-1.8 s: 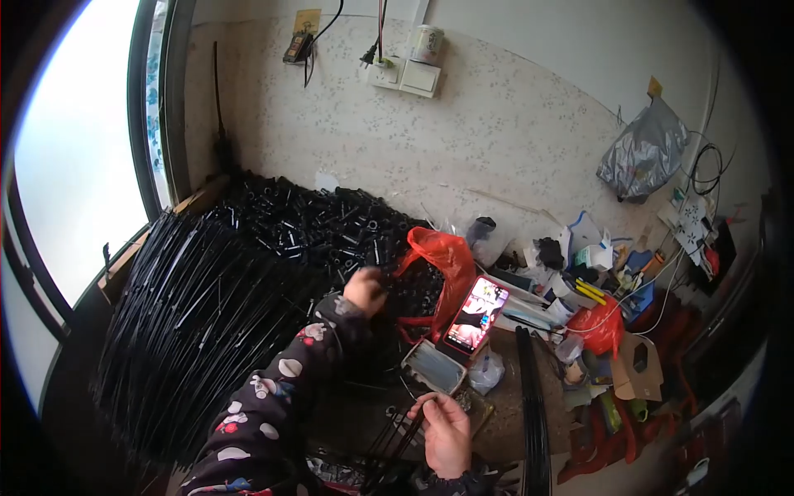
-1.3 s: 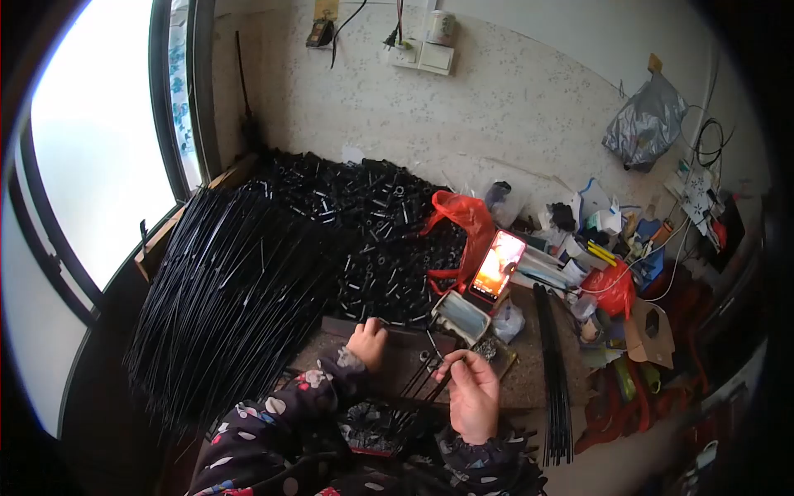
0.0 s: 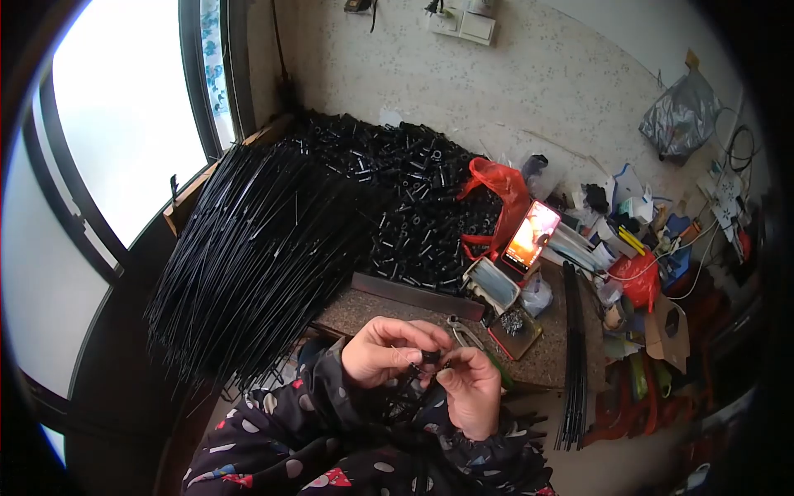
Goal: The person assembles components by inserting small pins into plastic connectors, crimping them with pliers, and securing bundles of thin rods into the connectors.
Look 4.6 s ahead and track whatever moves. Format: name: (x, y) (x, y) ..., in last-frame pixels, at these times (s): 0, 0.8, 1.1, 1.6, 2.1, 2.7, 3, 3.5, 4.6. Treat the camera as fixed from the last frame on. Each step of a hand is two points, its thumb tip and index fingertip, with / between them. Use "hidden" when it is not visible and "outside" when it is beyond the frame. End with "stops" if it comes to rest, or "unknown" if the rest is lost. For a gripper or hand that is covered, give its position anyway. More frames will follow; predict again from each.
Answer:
bundle of thin black rods: (407, 392) (406, 379) (420, 377) (438, 395) (434, 407) (422, 409) (426, 402) (417, 393) (391, 397)
black plastic connector: (429, 360) (432, 355) (447, 346) (464, 347) (445, 368) (426, 369) (426, 356) (409, 357) (379, 340)
green-handled pliers: (478, 347) (478, 347) (478, 347) (478, 347) (478, 347) (478, 347) (478, 347) (471, 351) (423, 391)
left hand: (415, 355)/(427, 346) (418, 357)/(429, 350) (428, 353)/(437, 333) (445, 360)/(445, 350) (455, 383)/(443, 348) (421, 373)/(440, 368) (431, 364)/(437, 361) (433, 371)/(433, 365) (403, 339)/(421, 318)
right hand: (439, 373)/(442, 360) (437, 364)/(443, 347) (449, 362)/(441, 340) (468, 357)/(470, 338) (449, 369)/(451, 359) (434, 381)/(451, 360) (439, 374)/(452, 363) (481, 387)/(486, 369) (432, 417)/(438, 383)

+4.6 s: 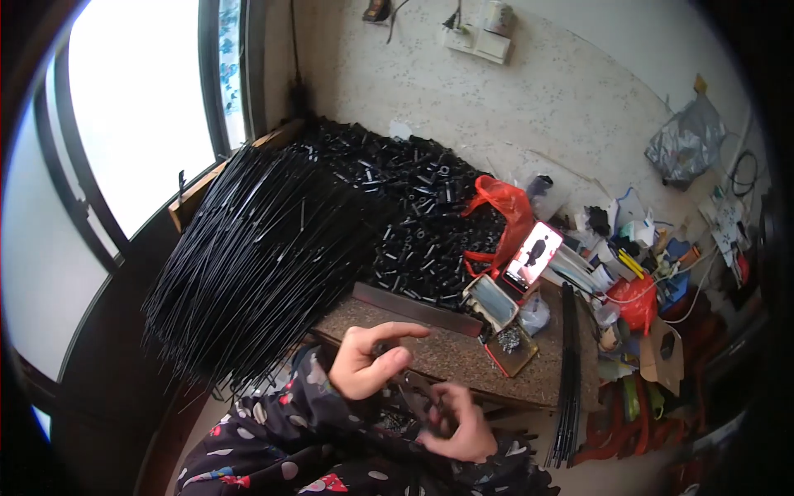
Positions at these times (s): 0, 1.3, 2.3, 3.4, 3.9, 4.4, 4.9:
bundle of thin black rods: (391, 407) (368, 413) (420, 386) (413, 420) (439, 414) (430, 443) (425, 427)
black plastic connector: (382, 351) (379, 348) (403, 338) (402, 372) (446, 366) (443, 400) (423, 375)
green-handled pliers: (419, 403) (420, 404) (509, 324) (493, 331) (532, 330) (552, 360) (534, 356)
left hand: (406, 351)/(424, 331) (418, 380)/(423, 333) (441, 362)/(436, 313) (438, 391)/(440, 361) (475, 387)/(473, 338) (468, 419)/(463, 353) (456, 396)/(453, 343)
right hand: (427, 428)/(435, 396) (411, 440)/(401, 431) (514, 342)/(522, 331) (515, 340)/(512, 336) (489, 355)/(497, 347) (475, 365)/(490, 361) (449, 379)/(466, 369)

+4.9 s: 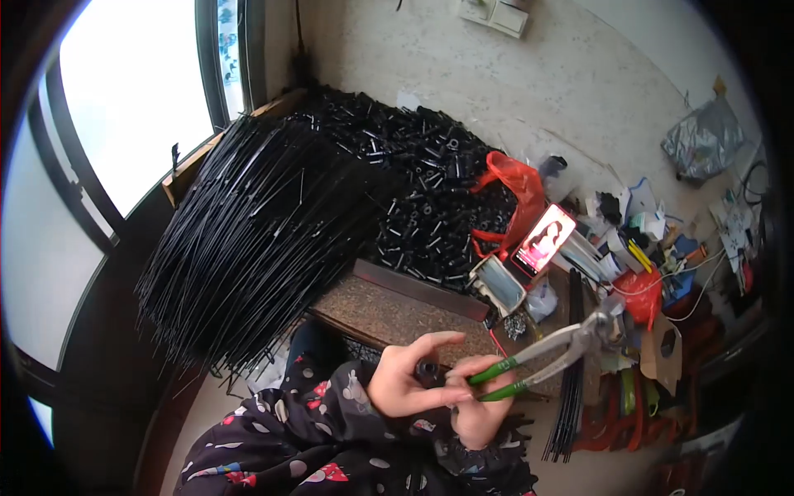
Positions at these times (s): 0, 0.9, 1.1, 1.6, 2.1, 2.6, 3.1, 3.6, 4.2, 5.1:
bundle of thin black rods: (428, 428) (421, 428) (376, 405) (383, 411) (383, 411) (395, 409) (410, 397) hidden hidden hidden
black plastic connector: (428, 371) (427, 375) (365, 326) (388, 347) (384, 337) (390, 344) (294, 320) hidden hidden hidden
green-handled pliers: (548, 355) (520, 328) (444, 380) (435, 397) (436, 388) (462, 342) (473, 349) stops
left hand: (463, 395)/(462, 337) (452, 407)/(465, 326) (405, 379)/(407, 282) (430, 364)/(421, 342) (434, 362)/(419, 324) (421, 350)/(436, 329) (265, 369)/(325, 238) outside outside (228, 205)/(224, 204)
right hand: (455, 376)/(475, 365) (449, 370)/(464, 357) (443, 417)/(434, 415) (442, 438)/(425, 420) (430, 418)/(436, 389) (463, 367)/(480, 354) (437, 409)/(455, 368) (574, 368)/(588, 360) (565, 367)/(581, 354) (551, 384)/(572, 374)

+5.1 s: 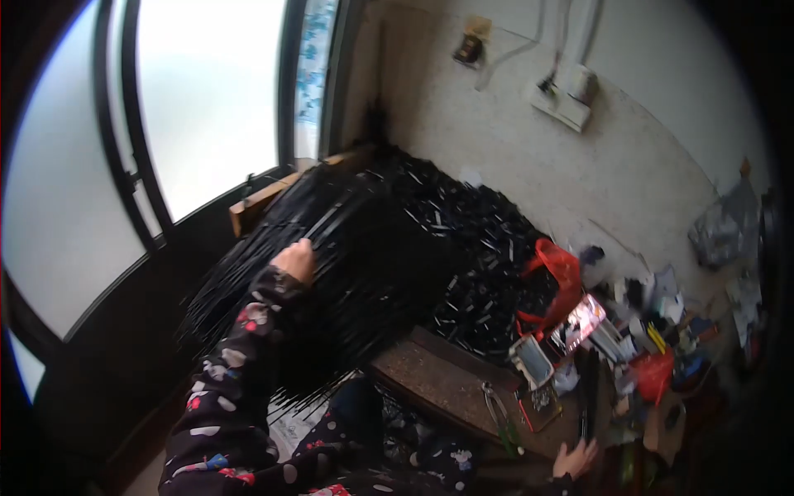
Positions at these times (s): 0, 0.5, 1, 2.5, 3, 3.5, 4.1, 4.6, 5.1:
bundle of thin black rods: hidden (339, 235) (471, 148) (526, 334) (553, 318) (507, 305) (477, 390) (471, 379) (467, 376)
left hand: (306, 256)/(302, 253) (324, 255)/(308, 254) (452, 192)/(435, 205) (409, 273)/(417, 281) (439, 274)/(445, 277) (525, 339)/(529, 339) (462, 424)/(475, 410) (445, 427)/(474, 425) (448, 426)/(462, 425)
right hand: (564, 449)/(583, 442) (494, 420)/(497, 409) (496, 424)/(501, 412) (501, 392)/(491, 393) (532, 382)/(522, 382) (449, 433)/(452, 416) (530, 343)/(493, 345) (527, 375)/(506, 374) (501, 371)/(497, 371)

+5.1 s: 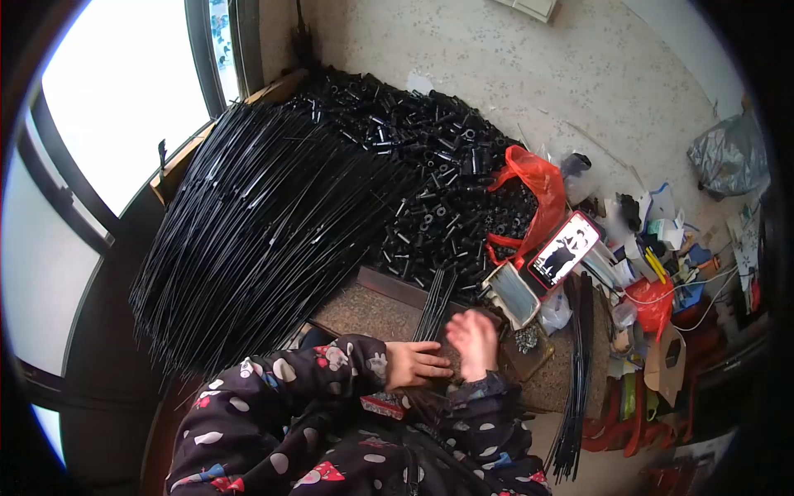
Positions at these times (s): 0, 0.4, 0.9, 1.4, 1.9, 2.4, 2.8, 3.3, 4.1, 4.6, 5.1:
bundle of thin black rods: (429, 322) (434, 323) (437, 327) (453, 332) (462, 315) (454, 331) (441, 326) (439, 332) (433, 330) (434, 309) (424, 328)
thin metal wire pin: hidden hidden hidden hidden hidden hidden (480, 373) (488, 381) (467, 394) hidden hidden
left hand: (413, 386)/(430, 383) (414, 389)/(444, 384) (431, 390)/(448, 375) (460, 412)/(478, 402) (467, 396)/(485, 384) (466, 400)/(480, 388) (467, 389)/(475, 371) (470, 395)/(480, 377) (457, 414)/(473, 390) (422, 388)/(439, 341) (395, 410)/(424, 357)
right hand: (472, 313)/(468, 311) (483, 297)/(487, 282) (439, 379)/(437, 361) (490, 404)/(465, 311) (513, 301)/(514, 299) (511, 301)/(512, 298) (500, 388)/(495, 377) (505, 405)/(502, 388) (491, 403)/(480, 394) (477, 404)/(468, 381) (515, 295)/(518, 292)

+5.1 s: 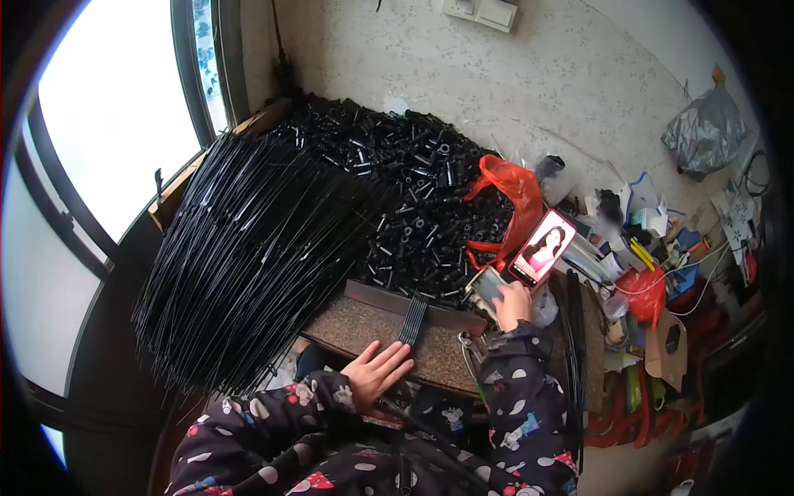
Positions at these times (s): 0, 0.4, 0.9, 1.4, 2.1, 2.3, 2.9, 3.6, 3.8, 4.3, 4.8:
thin metal wire pin: hidden (458, 291) (441, 304) (428, 298) (429, 300) (428, 298) (444, 299) (436, 305) (428, 297) hidden hidden
left hand: (387, 413)/(411, 359) (391, 404)/(410, 354) (398, 405)/(411, 353) (391, 407)/(411, 353) (396, 398)/(410, 353) (398, 398)/(411, 352) (389, 400)/(411, 353) (391, 397)/(412, 354) (390, 399)/(412, 353) (394, 414)/(409, 367) (391, 411)/(410, 364)
right hand: (498, 296)/(501, 293) (471, 294)/(467, 291) (458, 311)/(452, 307) (445, 307)/(439, 304) (446, 305)/(439, 302) (444, 305)/(437, 301) (460, 306)/(457, 300) (454, 313)/(448, 310) (438, 302)/(435, 298) (495, 298)/(495, 296) (445, 308)/(440, 306)

